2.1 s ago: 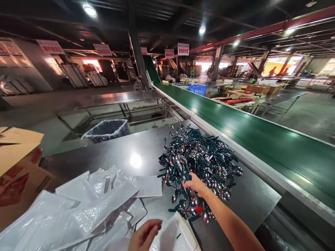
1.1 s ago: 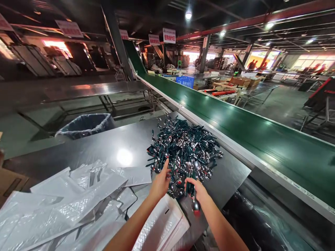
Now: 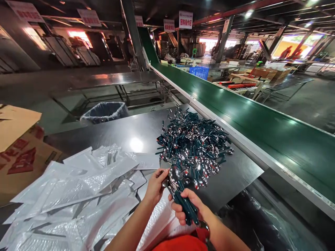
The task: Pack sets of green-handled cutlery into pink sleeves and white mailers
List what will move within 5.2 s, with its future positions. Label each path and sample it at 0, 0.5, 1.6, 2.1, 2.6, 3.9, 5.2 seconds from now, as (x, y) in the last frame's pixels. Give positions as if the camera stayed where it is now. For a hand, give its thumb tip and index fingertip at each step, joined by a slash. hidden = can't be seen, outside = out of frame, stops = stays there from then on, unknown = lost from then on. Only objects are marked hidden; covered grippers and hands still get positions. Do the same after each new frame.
bunch of green-handled spoons: (181, 195) (181, 200) (176, 204) (176, 203) (163, 205) (168, 188) (166, 200)
left hand: (169, 170)/(168, 172) (167, 177)/(169, 165) (169, 180)/(167, 169) (168, 176)/(166, 165) (151, 173)/(156, 174) (152, 174)/(157, 171) unknown
right hand: (180, 195)/(168, 198) (178, 197)/(169, 200) (171, 199)/(169, 203) (170, 199)/(172, 213) unknown

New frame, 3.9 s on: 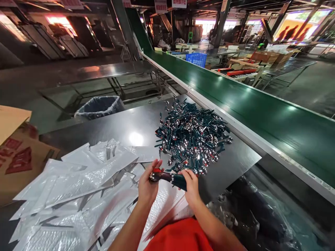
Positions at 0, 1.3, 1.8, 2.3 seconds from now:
bunch of green-handled spoons: (169, 178) (167, 190) stops
right hand: (182, 170)/(182, 173) (179, 185)/(181, 184) (181, 183)/(175, 180) (175, 188)/(171, 181)

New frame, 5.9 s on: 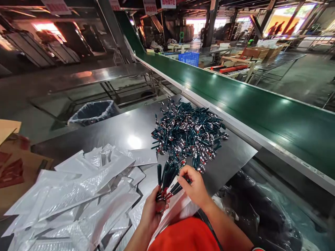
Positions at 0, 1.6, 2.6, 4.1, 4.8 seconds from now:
bunch of green-handled spoons: (166, 184) (168, 189) (177, 199) hidden hidden
left hand: (160, 186)/(164, 189) (160, 188)/(164, 194) (166, 188)/(171, 195) unknown
right hand: (179, 175)/(180, 177) (179, 177)/(173, 165) (184, 180)/(186, 183) unknown

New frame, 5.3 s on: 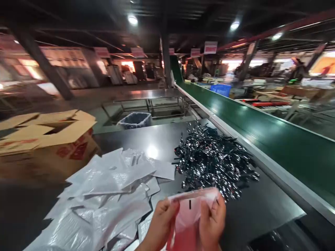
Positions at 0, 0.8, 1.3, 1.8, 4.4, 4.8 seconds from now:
white bubble mailer: (189, 220) (180, 225) (191, 226) (184, 226) hidden hidden
white adhesive backing strip: (194, 194) outside hidden hidden hidden hidden
bunch of green-handled spoons: hidden hidden hidden hidden (219, 209) (197, 198)
left hand: (178, 200)/(180, 216) (172, 211)/(173, 208) (184, 210)/(187, 211) (173, 214)/(177, 207) (145, 195)/(145, 195) (196, 219)/(189, 208)
right hand: (209, 205)/(214, 195) (282, 248)/outside (224, 218)/(217, 204) (204, 216)/(192, 206) (212, 187)/(210, 188) (196, 186)/(196, 184)

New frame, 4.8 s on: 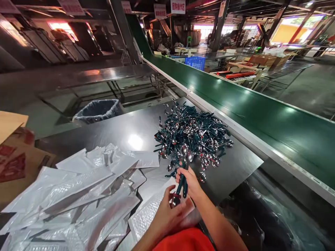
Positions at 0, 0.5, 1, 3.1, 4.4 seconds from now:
bunch of green-handled spoons: (183, 178) (190, 187) (173, 197) (159, 201) (167, 191)
left hand: (183, 197)/(176, 187) (134, 179)/(132, 180) (153, 172)/(159, 170) (151, 180)/(150, 178) (139, 174)/(148, 181)
right hand: (180, 168)/(180, 164) (184, 178)/(184, 173) (174, 205)/(167, 197) (165, 194)/(162, 200) (178, 183)/(174, 185)

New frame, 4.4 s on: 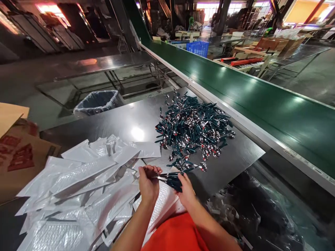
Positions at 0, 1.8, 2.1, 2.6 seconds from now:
bunch of green-handled spoons: (169, 179) (170, 175) (171, 179) (160, 181)
left hand: (140, 163)/(150, 169) (165, 177)/(169, 179) (167, 181)/(173, 184) (158, 183)/(162, 188)
right hand: (180, 172)/(176, 174) (178, 177)/(178, 174) (177, 183)/(177, 180) (180, 166)/(179, 168)

